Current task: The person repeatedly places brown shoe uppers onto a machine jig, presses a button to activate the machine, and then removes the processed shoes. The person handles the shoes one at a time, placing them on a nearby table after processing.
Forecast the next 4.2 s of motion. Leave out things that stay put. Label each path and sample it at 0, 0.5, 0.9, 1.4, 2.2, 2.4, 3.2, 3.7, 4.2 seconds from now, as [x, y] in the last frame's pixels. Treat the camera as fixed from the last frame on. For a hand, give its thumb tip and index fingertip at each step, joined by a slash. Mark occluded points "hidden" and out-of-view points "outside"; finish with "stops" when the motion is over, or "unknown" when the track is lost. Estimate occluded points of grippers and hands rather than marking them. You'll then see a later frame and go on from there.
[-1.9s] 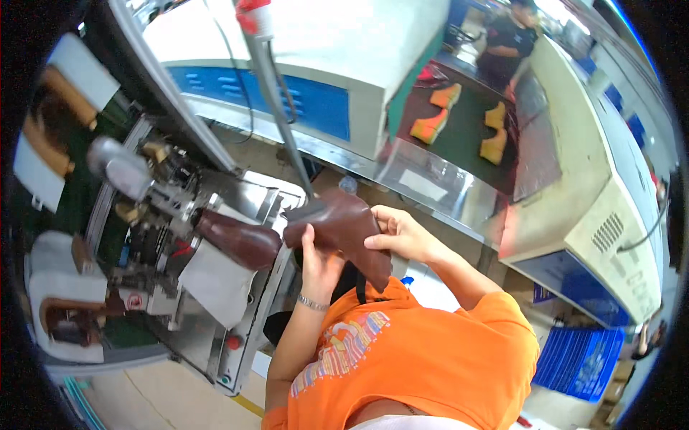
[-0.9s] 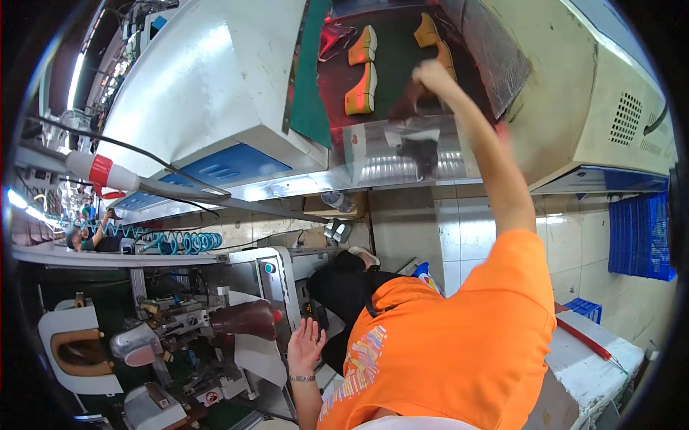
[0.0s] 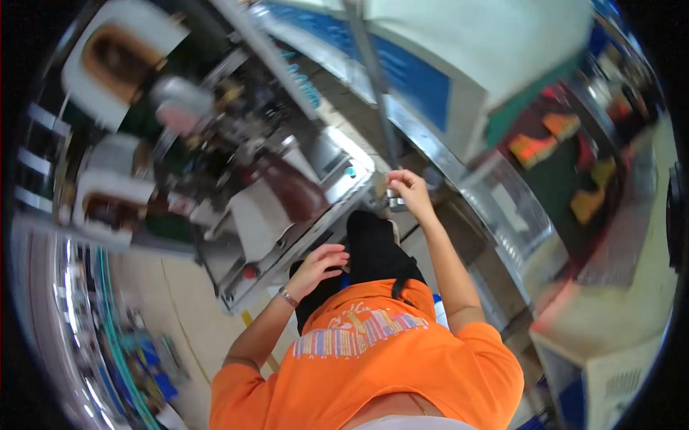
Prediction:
brown leather shoe upper: [291, 188] [291, 188] [293, 184] [291, 216] [233, 245] [228, 245] [241, 246] [250, 249] [245, 252]
left hand: [337, 257]/[342, 249] [274, 221]/[271, 213] [281, 180]/[286, 177] [251, 205]/[265, 199] [196, 249]/[207, 238] [193, 249]/[204, 238] [215, 262]/[216, 253] [224, 260]/[227, 256] [215, 286]/[216, 283]
right hand: [393, 180]/[388, 177] [301, 148]/[316, 152] [293, 162]/[296, 166] [304, 181]/[298, 191] [339, 190]/[339, 179] [345, 188]/[341, 181] [346, 180]/[342, 174] [358, 178]/[353, 172] [300, 171]/[297, 168]

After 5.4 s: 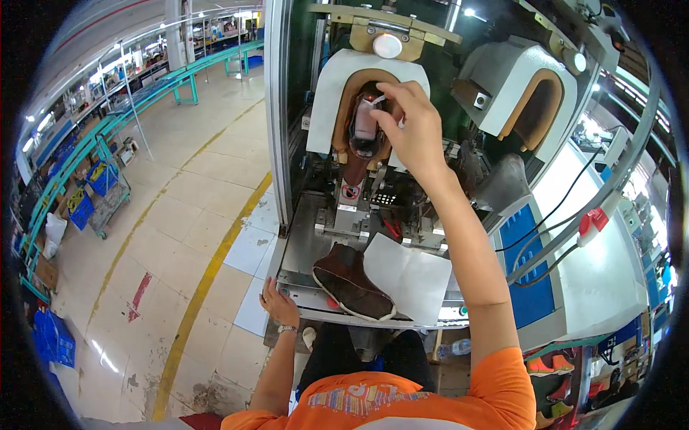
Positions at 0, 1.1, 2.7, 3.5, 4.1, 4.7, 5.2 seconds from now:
brown leather shoe upper: [351, 283] [351, 283] [351, 283] [351, 283] [351, 283] [337, 258] [340, 286]
brown leather shoe upper: [364, 131] [372, 142] [548, 358] stops
left hand: [281, 291]/[274, 279] [296, 246]/[291, 229] [475, 372]/[481, 359] [420, 360]/[421, 353] [311, 276]/[307, 270] [313, 248]/[322, 248] [342, 246]/[344, 255]
right hand: [381, 114]/[384, 93] [428, 127]/[432, 121] [540, 368]/[535, 381] [526, 365]/[523, 368] [505, 350]/[507, 345] [462, 302]/[458, 301] [375, 243]/[361, 231]

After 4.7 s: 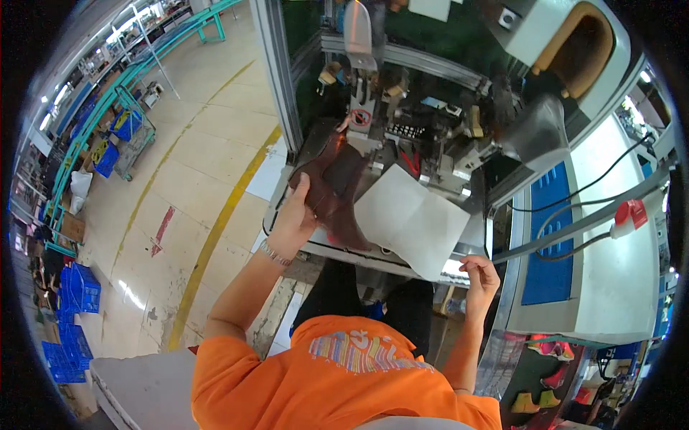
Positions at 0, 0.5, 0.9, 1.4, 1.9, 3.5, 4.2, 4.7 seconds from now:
brown leather shoe upper: [332, 188] [300, 220] [319, 210] [364, 52] [369, 50] [333, 36] [352, 30] [361, 29]
left hand: [309, 176]/[321, 176] [312, 173]/[322, 184] [286, 173]/[294, 172] [340, 17]/[350, 18] [345, 13]/[352, 14] [367, 105]/[367, 75] [353, 109]/[361, 72] [359, 117]/[367, 79]
right hand: [470, 261]/[466, 259] [363, 173]/[350, 158] [378, 166]/[362, 163] [410, 35]/[409, 31] [407, 25]/[409, 23] [378, 100]/[372, 83] [388, 99]/[375, 90] [384, 106]/[377, 101]

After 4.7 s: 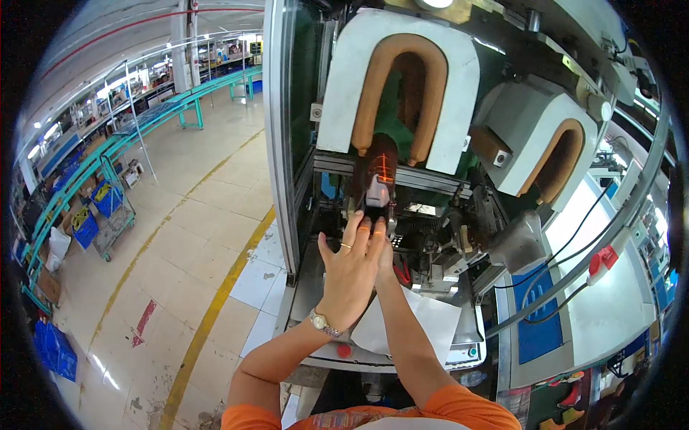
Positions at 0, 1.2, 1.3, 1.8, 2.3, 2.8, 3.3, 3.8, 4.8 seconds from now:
brown leather shoe upper: [375, 177] [387, 208] stops
white paper sheet: [420, 326] [420, 326] [420, 326] [414, 329] [356, 349] [226, 343] [233, 389] [200, 347] hidden
left hand: [371, 258]/[380, 226] [278, 326]/[267, 313] [295, 326]/[286, 312] [367, 354]/[364, 354] [324, 331]/[324, 316] [209, 323]/[201, 300] [214, 364]/[201, 350] [221, 367]/[208, 354] [273, 363]/[260, 352]
right hand: [376, 227]/[370, 223] [465, 345]/[469, 341] [462, 342]/[468, 340] [441, 353]/[443, 342] [387, 393]/[388, 378] [420, 365]/[417, 353] [426, 348]/[422, 340] [434, 347]/[437, 341] [500, 389]/[504, 384]

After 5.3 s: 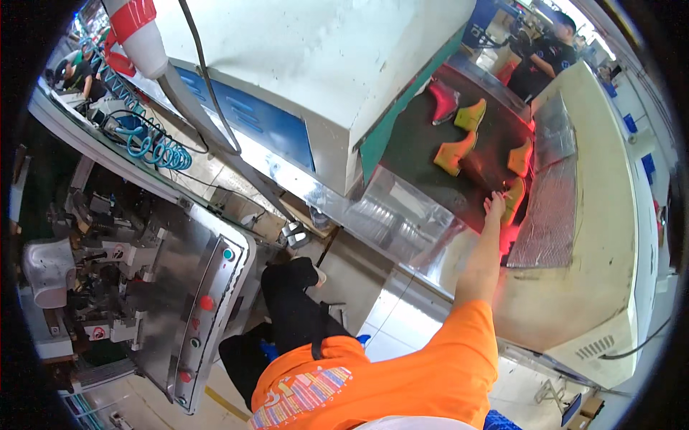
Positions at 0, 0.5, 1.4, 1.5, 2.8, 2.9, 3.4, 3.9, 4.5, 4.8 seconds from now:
brown leather shoe upper: [483, 170] [479, 170] [195, 357] [179, 359] [129, 402] [136, 416] [87, 350] [72, 258] [52, 266] [54, 266]
white paper sheet: hidden hidden [211, 405] [177, 358] [160, 346] stops
left hand: [190, 412]/[187, 414] [189, 428]/[188, 427] [175, 394]/[176, 392] [148, 367]/[157, 366] [111, 354]/[121, 343] [120, 366]/[127, 354] [63, 341]/[49, 311] [43, 263]/[41, 262] [111, 305]/[78, 288] [118, 303]/[84, 286]
right hand: [492, 192]/[496, 190] [494, 179]/[504, 180] [257, 229]/[237, 221] [229, 237]/[207, 233] [142, 303]/[128, 278] [128, 330]/[114, 304] [63, 276]/[63, 274] [53, 201]/[55, 203] [135, 244]/[129, 236] [135, 229]/[128, 225]

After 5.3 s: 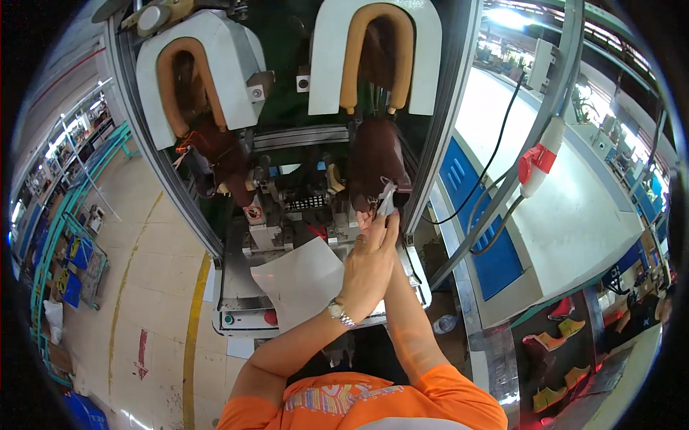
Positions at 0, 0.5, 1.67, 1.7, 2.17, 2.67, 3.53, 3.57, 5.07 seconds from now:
brown leather shoe upper: [220, 161] [220, 161] [220, 161] [220, 161] [223, 168] [222, 194] [447, 350] [451, 356] [547, 316]
brown leather shoe upper: [379, 167] [379, 169] [368, 149] stops
left hand: [388, 251]/[393, 217] [377, 257]/[389, 222] [203, 260]/[202, 249] [202, 261]/[200, 251] [230, 276]/[229, 266] [191, 275]/[184, 258] [449, 355]/[456, 335] [454, 365]/[462, 344] [335, 352]/[335, 345]
right hand: [376, 216]/[369, 207] [375, 218]/[366, 209] [413, 283]/[420, 271] [406, 279]/[409, 268] [200, 149]/[200, 134] [212, 122]/[205, 112] [461, 385]/[459, 358] [463, 385]/[466, 362] [531, 364]/[529, 367]

